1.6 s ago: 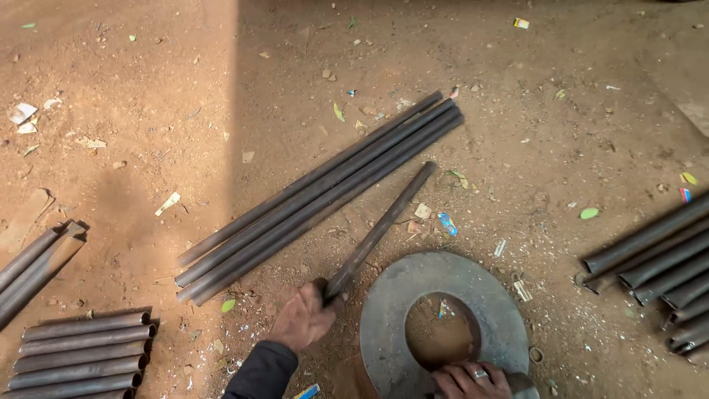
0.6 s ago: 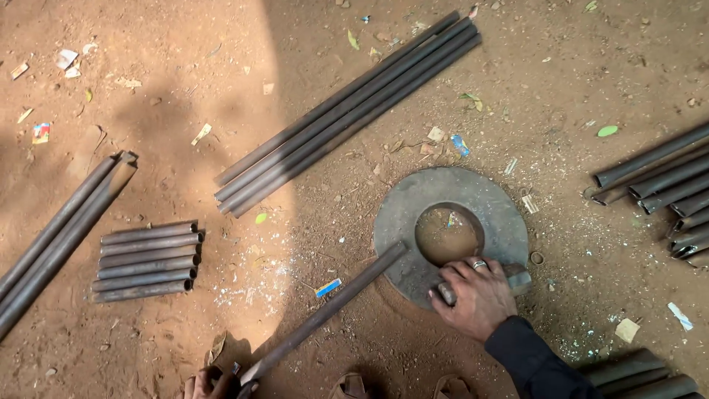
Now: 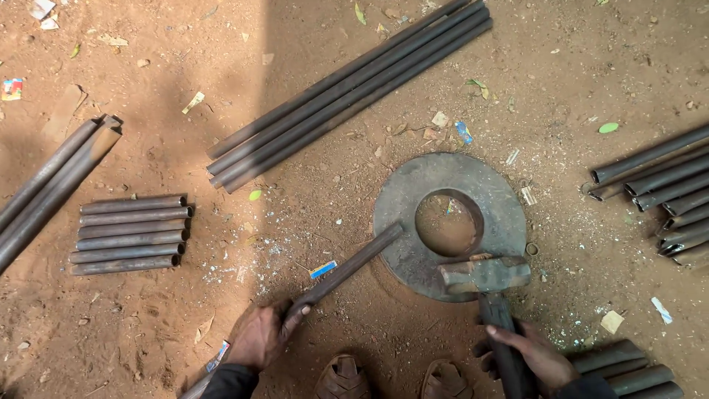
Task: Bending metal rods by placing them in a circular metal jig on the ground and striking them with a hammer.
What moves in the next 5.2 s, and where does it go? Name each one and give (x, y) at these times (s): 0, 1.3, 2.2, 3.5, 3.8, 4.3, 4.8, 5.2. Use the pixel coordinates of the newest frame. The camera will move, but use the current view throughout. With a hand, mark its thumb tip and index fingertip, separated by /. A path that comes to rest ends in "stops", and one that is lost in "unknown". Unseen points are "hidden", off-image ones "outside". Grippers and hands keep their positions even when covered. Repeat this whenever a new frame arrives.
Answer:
sledgehammer with dark handle: (491, 297) (589, 140) (535, 189) (581, 167) (452, 249) (502, 207) (478, 290) (513, 276)
dark metal pipe: (297, 310) (268, 309) (262, 320) (262, 326) (260, 332) (251, 331) (250, 317) (145, 234)
left hand: (305, 309)/(292, 313) (297, 295)/(284, 299) (292, 305)/(278, 308) (300, 318)/(272, 309) (294, 318)/(269, 329) (291, 316)/(270, 326) (278, 322)/(249, 321) (260, 237)/(274, 240)
right hand: (488, 320)/(490, 317) (566, 214)/(562, 216) (491, 248)/(493, 246) (545, 236)/(556, 207) (457, 293)/(457, 284) (492, 266)/(493, 252) (473, 331)/(480, 328) (453, 281)/(468, 233)

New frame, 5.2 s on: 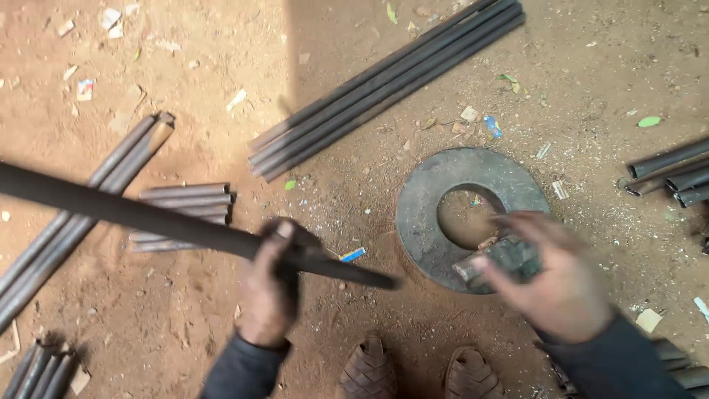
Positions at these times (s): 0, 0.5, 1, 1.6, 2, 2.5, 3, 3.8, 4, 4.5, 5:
sledgehammer with dark handle: (512, 264) (512, 264) (512, 264) (500, 289) (495, 275) (494, 279) (578, 235) (660, 234) (577, 209) (582, 133) (482, 233)
dark metal pipe: (188, 229) (356, 309) (315, 300) (301, 292) (314, 283) (309, 289) (291, 292) (292, 292) (293, 293) (291, 293) (295, 286)
left hand: (287, 232)/(300, 236) (395, 340)/(379, 326) (348, 289)/(325, 296) (338, 279)/(307, 293) (332, 281)/(307, 293) (328, 279)/(305, 295) (340, 274)/(309, 287) (344, 272)/(312, 289) (347, 273)/(315, 291) (332, 269)/(312, 281) (332, 271)/(314, 280)
right hand: (473, 274)/(487, 227) (429, 304)/(419, 276) (464, 270)/(474, 239) (505, 317)/(519, 322) (510, 315)/(500, 312) (513, 321)/(500, 309) (571, 299)/(573, 285) (643, 203)/(643, 213) (550, 244)/(555, 244) (584, 215)/(582, 198) (499, 295)/(507, 294)

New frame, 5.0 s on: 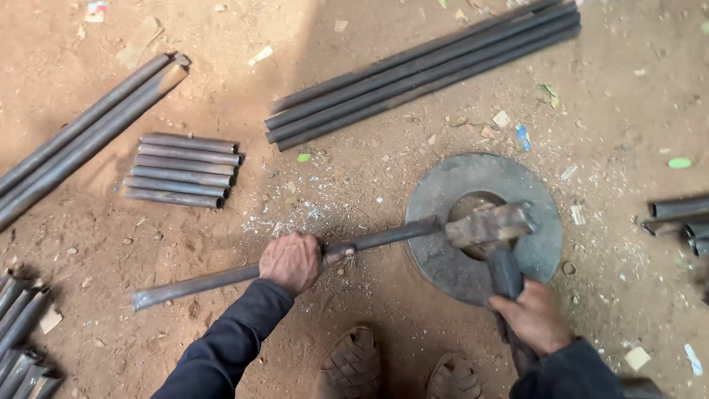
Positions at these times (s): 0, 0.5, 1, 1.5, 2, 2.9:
sledgehammer with dark handle: (498, 249) (525, 283) (504, 281) (501, 250) (681, 280) (485, 260)
dark metal pipe: (288, 264) (289, 276) (292, 264) (298, 259) (287, 279) (285, 277)
left hand: (329, 256)/(308, 260) (337, 271)/(307, 261) (340, 258)/(302, 267) (324, 257)/(292, 264) (341, 267)/(309, 272) (332, 264)/(303, 272)
right hand: (490, 310)/(497, 310) (506, 333)/(521, 339) (500, 335)/(519, 324) (500, 304)/(508, 312) (638, 258)/(639, 258) (486, 314)/(492, 308)

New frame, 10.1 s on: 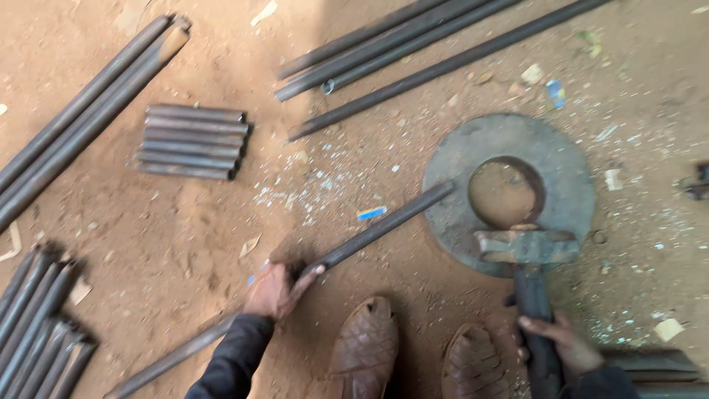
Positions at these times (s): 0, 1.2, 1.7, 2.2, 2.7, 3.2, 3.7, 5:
sledgehammer with dark handle: (528, 272) (660, 118) (524, 206) (644, 142) (667, 147) (518, 204) (690, 113) hidden
long dark metal pipe: (290, 286) (286, 289) (278, 284) (285, 283) (305, 280) (290, 286) (289, 289) (303, 163)
left hand: (318, 271)/(297, 280) (322, 275)/(299, 284) (318, 263)/(302, 271) (319, 271)/(298, 281) (320, 282)/(302, 271) (307, 286)/(295, 285) (311, 283)/(296, 287) (148, 121)/(209, 128)
right hand: (523, 318)/(514, 306) (615, 216)/(618, 216) (516, 269)/(527, 251) (576, 227)/(583, 218) (615, 247)/(629, 220) (511, 272)/(518, 257) (603, 232)/(611, 207) (482, 206)/(518, 119)

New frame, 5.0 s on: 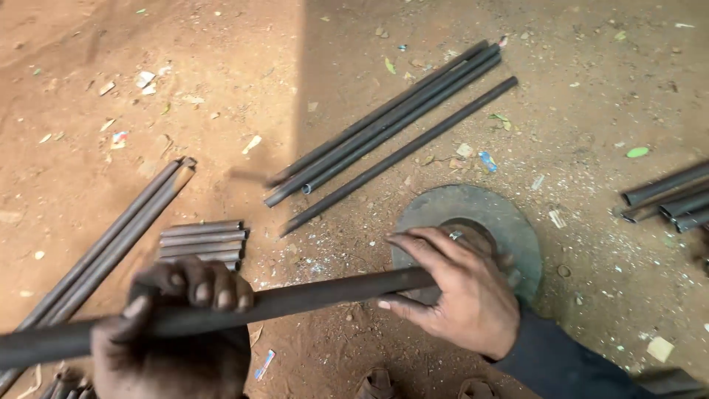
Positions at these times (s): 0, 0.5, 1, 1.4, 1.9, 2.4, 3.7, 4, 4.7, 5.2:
sledgehammer with dark handle: hidden (497, 322) (497, 322) (481, 319) hidden hidden (519, 191) (520, 171) (523, 108) (533, 289)
long dark metal pipe: (238, 309) (332, 371) (278, 363) outside (273, 363) (277, 353) (242, 394) (244, 387) (252, 385) (251, 390)
left hand: (132, 309)/(173, 300) (334, 381)/(308, 362) (298, 356)/(276, 370) (288, 355)/(262, 371) (300, 352)/(277, 373) (298, 343)/(277, 360) (319, 340)/(298, 356) (315, 343)/(298, 354) (317, 344)/(297, 357) (309, 350)/(296, 358)
right hand: (387, 306)/(395, 238) (374, 363)/(380, 325) (491, 295)/(507, 271) (487, 355)/(503, 356) unknown

